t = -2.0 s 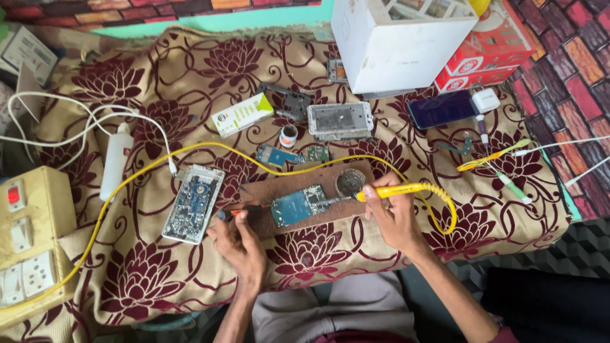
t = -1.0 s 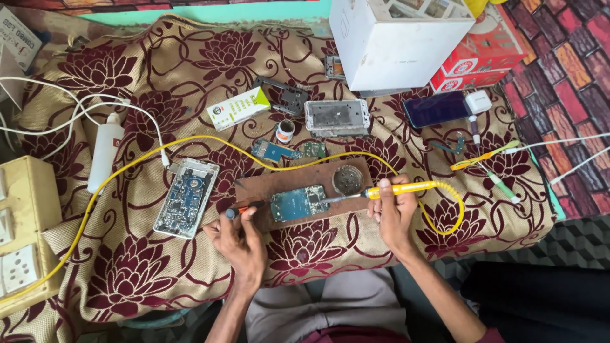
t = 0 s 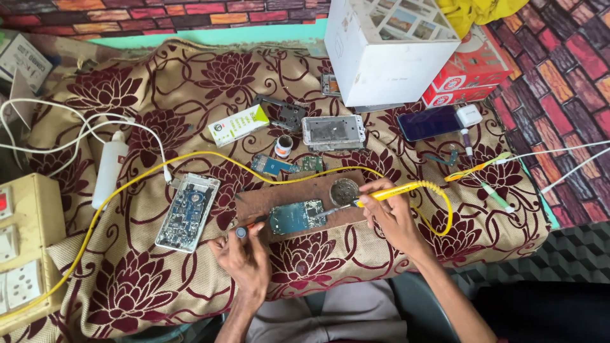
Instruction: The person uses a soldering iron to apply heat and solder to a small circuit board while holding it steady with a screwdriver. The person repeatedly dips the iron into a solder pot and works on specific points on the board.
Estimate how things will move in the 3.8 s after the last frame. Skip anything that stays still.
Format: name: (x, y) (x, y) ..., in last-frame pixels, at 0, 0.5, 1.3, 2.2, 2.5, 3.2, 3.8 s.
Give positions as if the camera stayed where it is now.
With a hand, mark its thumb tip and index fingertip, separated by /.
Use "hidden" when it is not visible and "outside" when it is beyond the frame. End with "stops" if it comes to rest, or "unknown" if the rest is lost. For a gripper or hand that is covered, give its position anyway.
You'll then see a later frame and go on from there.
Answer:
yellow soldering iron: (377, 196) (379, 208) (411, 210) (382, 225) (386, 224) (386, 222) (383, 217)
orange and black screwdriver: (249, 227) (248, 227) (243, 227) (234, 227) stops
right hand: (365, 199)/(363, 195) (366, 210)/(366, 206) (413, 206)/(398, 209) (373, 225)/(375, 221) (378, 221)/(379, 221) (382, 218)/(380, 219) (379, 217)/(377, 212)

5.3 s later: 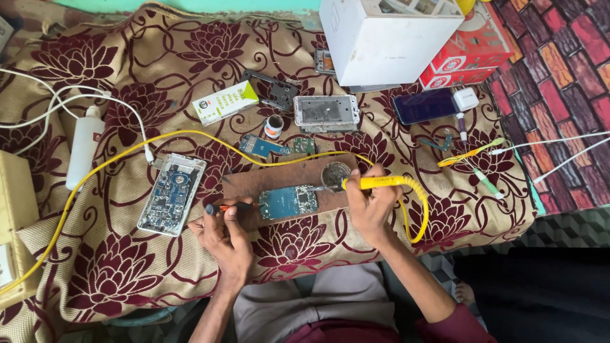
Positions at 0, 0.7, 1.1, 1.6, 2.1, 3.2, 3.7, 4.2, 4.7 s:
yellow soldering iron: (364, 183) (377, 185) (378, 189) (376, 188) (387, 192) (384, 191) (383, 194) stops
right hand: (350, 174)/(365, 177) (368, 179)/(372, 191) (370, 182)/(372, 195) (369, 179)/(370, 196) (386, 185)/(378, 191) (381, 185)/(377, 189) (378, 189)/(377, 194) (380, 185)/(376, 190) (377, 187)/(376, 196)

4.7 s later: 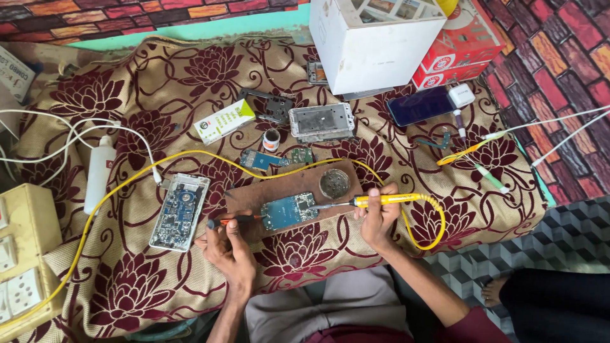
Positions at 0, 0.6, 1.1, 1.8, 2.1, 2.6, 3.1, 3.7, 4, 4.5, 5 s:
left hand: (229, 220)/(235, 214) (232, 221)/(234, 215) (235, 223)/(238, 219) (236, 226)/(236, 222) stops

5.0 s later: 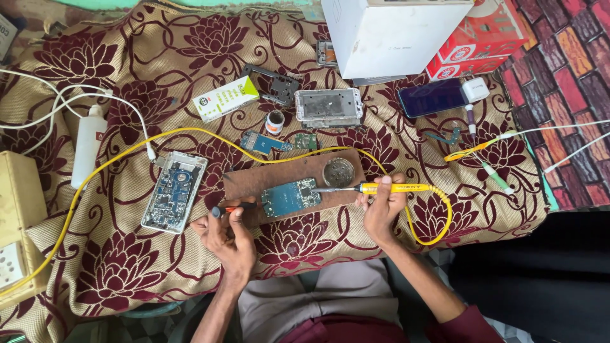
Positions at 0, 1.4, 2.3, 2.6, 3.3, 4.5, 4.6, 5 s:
yellow soldering iron: (384, 189) (384, 189) (381, 199) (379, 203) (386, 204) (400, 195) (413, 188) (428, 174)
left hand: (235, 209)/(238, 207) (229, 205)/(231, 197) (232, 209)/(238, 206) (233, 207)/(235, 205) (234, 210)/(233, 207) (237, 213)/(237, 217) (237, 212)/(239, 214) (239, 211)/(241, 210)
right hand: (385, 179)/(377, 185) (384, 181)/(376, 188) (379, 191)/(377, 199) (378, 193)/(376, 199) (387, 195)/(377, 200) (405, 189)/(394, 188) (418, 182)/(408, 183) (435, 163)/(418, 173)

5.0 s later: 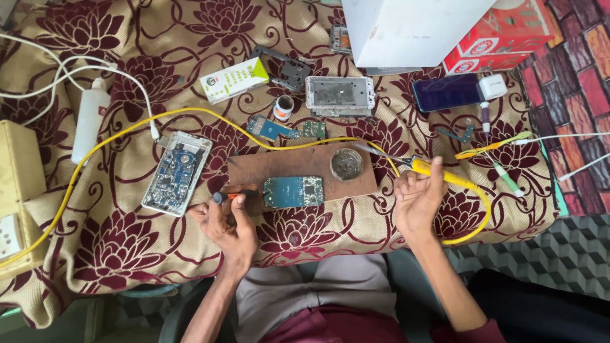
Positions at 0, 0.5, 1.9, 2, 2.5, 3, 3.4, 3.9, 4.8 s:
yellow soldering iron: (435, 171) (439, 175) (431, 184) (430, 183) (413, 186) (419, 182) (419, 179) (405, 170) (412, 172)
right hand: (443, 160)/(425, 170) (448, 166)/(433, 167) (436, 173)/(423, 179) (434, 170)/(421, 182) (409, 173)/(407, 183) (416, 171)/(413, 181) (415, 165)/(410, 177) (398, 161)/(400, 170) (408, 159)/(405, 170)

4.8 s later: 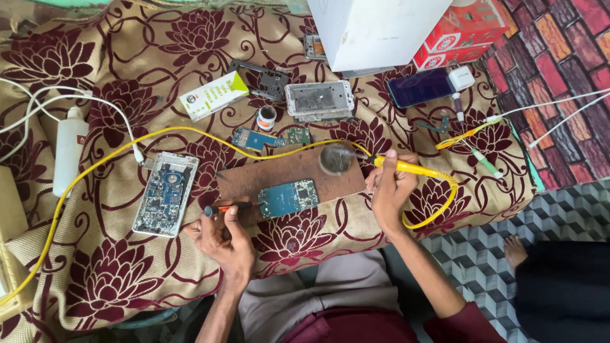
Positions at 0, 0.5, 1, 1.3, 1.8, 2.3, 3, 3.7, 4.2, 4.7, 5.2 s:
yellow soldering iron: (395, 165) (388, 182) (388, 182) (388, 186) (383, 196) (376, 192) (378, 198) (382, 190) (379, 192) (369, 172) (366, 168)
orange and black screwdriver: (221, 209) (218, 208) (220, 205) (219, 209) (220, 215) (221, 205) (228, 210) (238, 212) (243, 211) (246, 215) (258, 215)
left hand: (233, 208)/(231, 207) (230, 205)/(229, 202) (232, 204)/(231, 200) (229, 203)/(230, 200) (231, 209)/(229, 205) (232, 204)/(232, 200) (238, 207)/(237, 208) (245, 212)/(242, 213) (246, 213)/(245, 226) (248, 218)/(255, 214) (251, 221)/(256, 210)
right hand: (390, 153)/(389, 164) (391, 177)/(378, 175) (389, 181)/(377, 179) (387, 184)/(378, 181) (387, 195)/(382, 193) (373, 190)/(373, 191) (376, 195)/(372, 193) (379, 184)/(376, 187) (375, 188)/(371, 191) (363, 167)/(361, 176) (354, 165)/(356, 175)

